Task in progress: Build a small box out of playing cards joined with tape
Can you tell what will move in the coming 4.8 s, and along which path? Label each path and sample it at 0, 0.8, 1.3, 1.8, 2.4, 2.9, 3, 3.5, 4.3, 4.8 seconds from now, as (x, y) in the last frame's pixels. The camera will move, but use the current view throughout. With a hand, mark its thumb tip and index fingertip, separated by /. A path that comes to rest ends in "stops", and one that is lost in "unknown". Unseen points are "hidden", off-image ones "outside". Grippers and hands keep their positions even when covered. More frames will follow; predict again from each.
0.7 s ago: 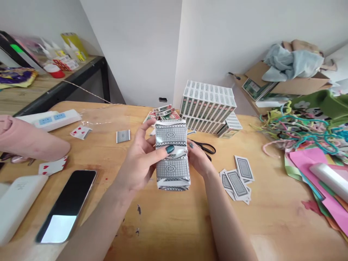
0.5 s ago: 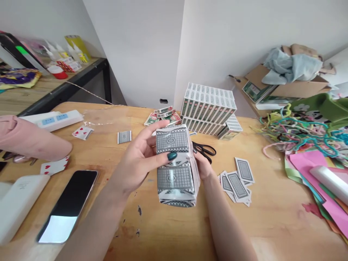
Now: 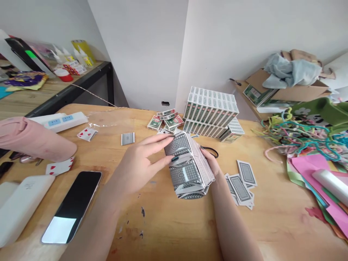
taped playing card box: (189, 165) (186, 169) (186, 169) (187, 170) (187, 174) (186, 176) stops
left hand: (171, 156)/(174, 138) (168, 162)/(172, 147) (166, 161)/(171, 146) (165, 163)/(175, 150) (166, 165)/(170, 149) (166, 169)/(166, 156) (165, 167)/(167, 155) (166, 168)/(167, 157) (166, 169)/(167, 157) (163, 169)/(160, 174)

